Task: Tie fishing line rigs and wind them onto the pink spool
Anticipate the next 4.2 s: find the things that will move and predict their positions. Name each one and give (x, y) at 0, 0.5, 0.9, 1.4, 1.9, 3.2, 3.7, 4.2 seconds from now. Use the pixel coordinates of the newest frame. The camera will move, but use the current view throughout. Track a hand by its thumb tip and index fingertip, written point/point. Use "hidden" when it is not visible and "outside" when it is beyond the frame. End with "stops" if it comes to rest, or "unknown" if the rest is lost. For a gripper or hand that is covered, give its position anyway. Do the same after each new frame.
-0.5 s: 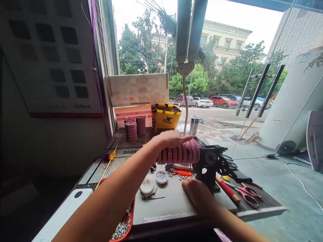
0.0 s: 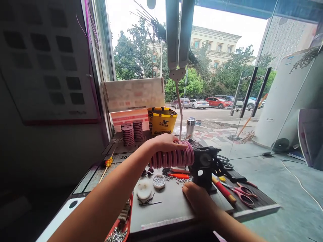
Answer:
left hand: (189, 146)/(179, 149) (191, 144)/(179, 144) (189, 143)/(180, 146) (188, 141)/(179, 146) (184, 139)/(175, 148) unknown
right hand: (189, 191)/(186, 197) (191, 191)/(187, 196) (190, 182)/(188, 187) (188, 151)/(189, 155) (185, 156)/(186, 161) (186, 155)/(190, 161) (185, 157)/(191, 164) (189, 154)/(193, 158)

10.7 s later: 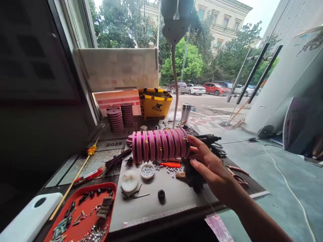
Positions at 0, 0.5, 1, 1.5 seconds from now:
stack of pink foam spools: (160, 145) (152, 149) stops
right hand: (191, 158)/(187, 137) (181, 161)/(179, 136) (195, 161)/(193, 141) (188, 164)/(185, 142)

